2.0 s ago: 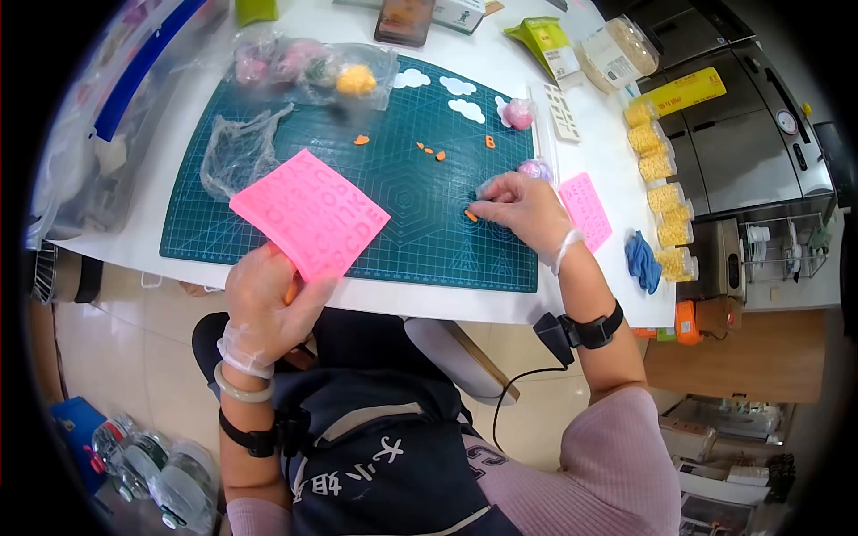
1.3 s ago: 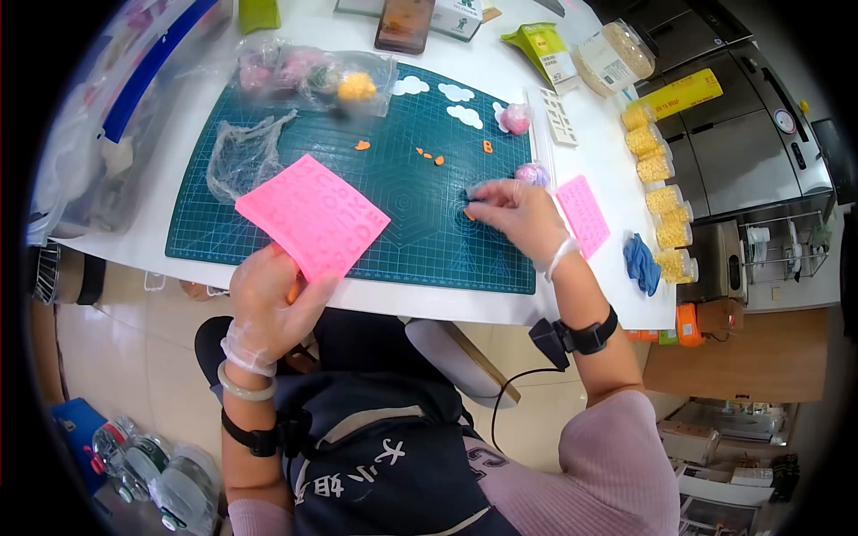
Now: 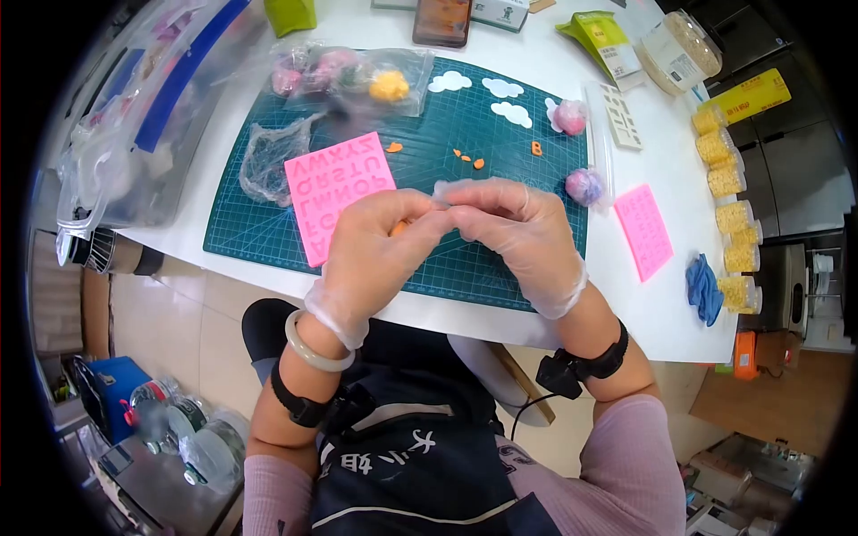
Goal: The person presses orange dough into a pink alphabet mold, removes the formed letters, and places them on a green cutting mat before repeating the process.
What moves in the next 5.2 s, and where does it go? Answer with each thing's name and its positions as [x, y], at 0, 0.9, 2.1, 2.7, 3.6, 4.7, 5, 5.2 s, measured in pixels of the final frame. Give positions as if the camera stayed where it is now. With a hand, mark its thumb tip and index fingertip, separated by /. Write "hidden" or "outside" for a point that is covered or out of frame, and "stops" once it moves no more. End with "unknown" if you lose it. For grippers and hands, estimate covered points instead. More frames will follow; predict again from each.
orange dough letter H: hidden [467, 182] hidden [463, 191] [465, 179] [464, 184] [536, 146] [513, 151]
left hand: [441, 215]/[443, 213] [454, 177]/[456, 179] [451, 182]/[453, 187] [448, 177]/[454, 180] [453, 187]/[453, 183] [450, 184]/[451, 178] [441, 166]/[449, 159] [435, 171]/[453, 165]
right hand: [463, 204]/[445, 190] [487, 173]/[471, 160] [473, 191]/[470, 177] [474, 187]/[477, 169] [477, 187]/[480, 154] [473, 183]/[477, 155] [548, 140]/[540, 115] [524, 139]/[515, 126]

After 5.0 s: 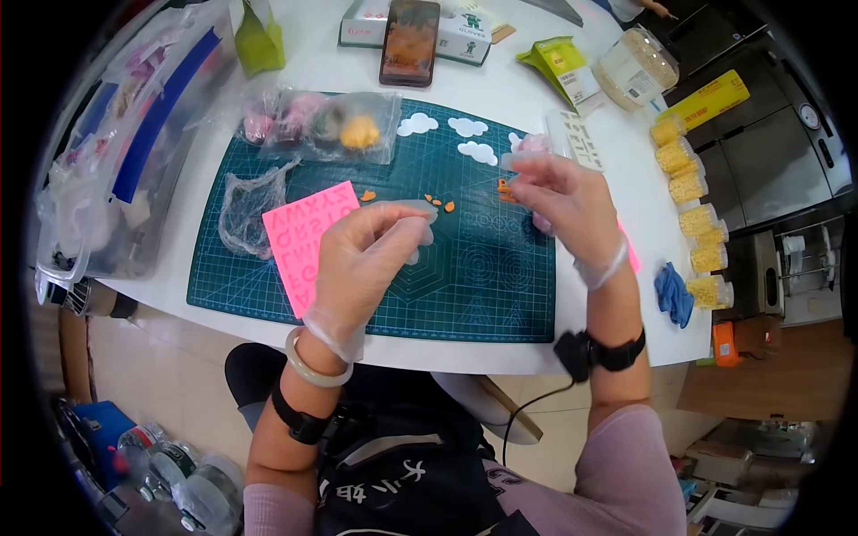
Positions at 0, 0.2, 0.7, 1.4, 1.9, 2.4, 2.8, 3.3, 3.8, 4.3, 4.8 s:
pink uppercase alphabet mold: [310, 244] [310, 244] [310, 244] [310, 244] [310, 244] [328, 251] [453, 186] [631, 213] stops
pink lowercase alphabet mold: [630, 251] [630, 251] [630, 251] [630, 251] [630, 251] [630, 251] [630, 251] [630, 251] [627, 258] [367, 284] [298, 279]
orange dough letter H: [505, 189] [482, 192] [480, 183] hidden hidden [455, 171] stops
large orange dough lump: hidden hidden hidden [385, 250] [391, 258] [266, 241] [229, 234] [386, 226] [412, 249] [415, 228] [415, 228]
left hand: [419, 219]/[426, 210] [413, 224]/[429, 215] [401, 217]/[418, 213] [382, 262]/[380, 213] [371, 281]/[386, 237] [262, 256]/[260, 216] [214, 234]/[222, 210] [370, 237]/[390, 209] [399, 274]/[423, 225] [303, 286]/[327, 261] [238, 293]/[258, 267]
right hand: [516, 183]/[507, 158] [492, 180]/[482, 167] [486, 193]/[485, 176] [436, 205]/[418, 176] [370, 205]/[361, 186] [339, 226]/[324, 180] [498, 165]/[484, 161] [645, 219]/[654, 228] [649, 245]/[651, 237] [443, 261]/[438, 229] [415, 236]/[390, 192]

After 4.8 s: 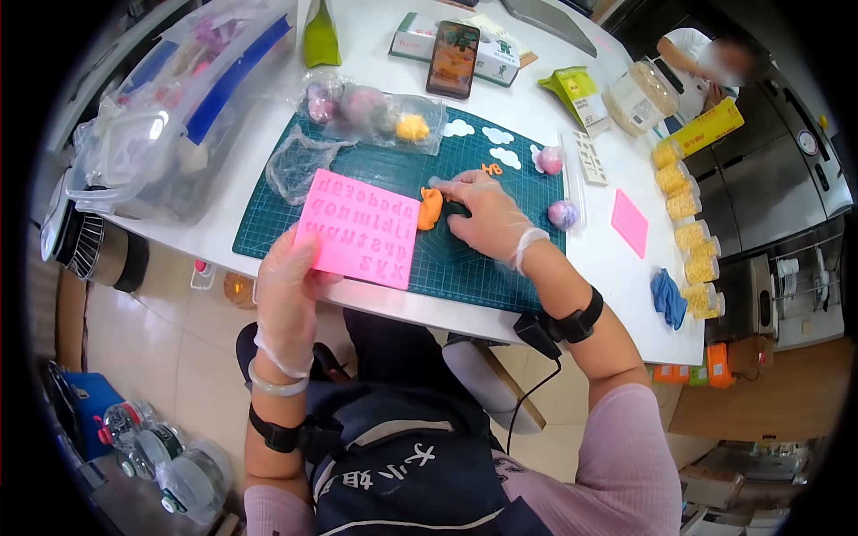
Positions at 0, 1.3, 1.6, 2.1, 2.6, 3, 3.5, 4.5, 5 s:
pink lowercase alphabet mold: [359, 229] [358, 264] [394, 270] [418, 273] [417, 270] [415, 268] stops
small orange dough piece: hidden hidden hidden hidden [480, 229] [471, 244] [459, 249] stops
left hand: [307, 229]/[325, 215] [322, 288]/[315, 233] [367, 302]/[347, 242] [389, 296]/[367, 246] [382, 298]/[368, 246] [367, 255]/[366, 224] [348, 224]/[360, 205] [399, 254]/[421, 222] [433, 269]/[453, 216]
right hand: [455, 213]/[437, 176] [454, 199]/[442, 186] [466, 193]/[456, 186] [486, 205]/[482, 195] [471, 234]/[461, 227] [472, 250]/[459, 235] [473, 245]/[460, 232] [463, 247]/[459, 239] [480, 242]/[474, 225]

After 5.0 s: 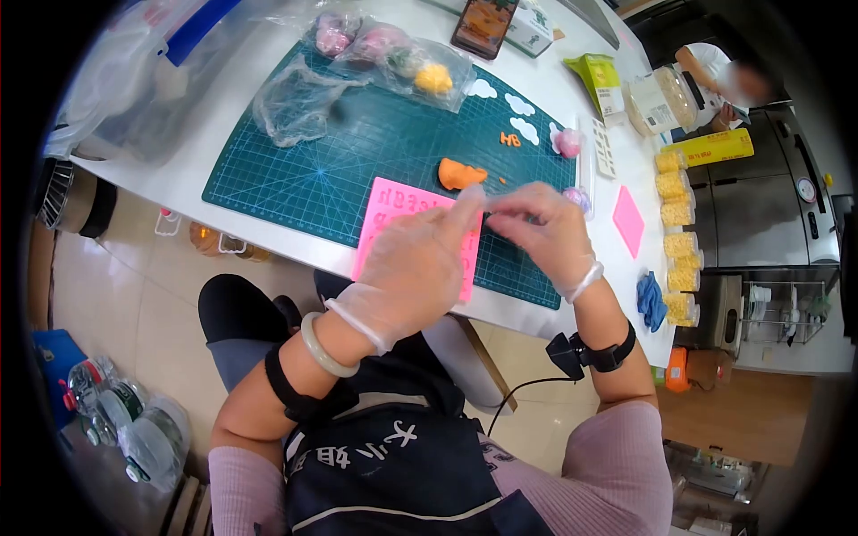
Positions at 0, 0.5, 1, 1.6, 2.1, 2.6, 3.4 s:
left hand: [443, 244]/[477, 188] [422, 225]/[440, 160] [423, 223]/[443, 157] [423, 224]/[443, 165] [416, 224]/[446, 166] [416, 224]/[451, 168] [421, 226]/[454, 173]
right hand: [497, 220]/[492, 200] [479, 223]/[481, 216] [468, 214]/[477, 211] stops

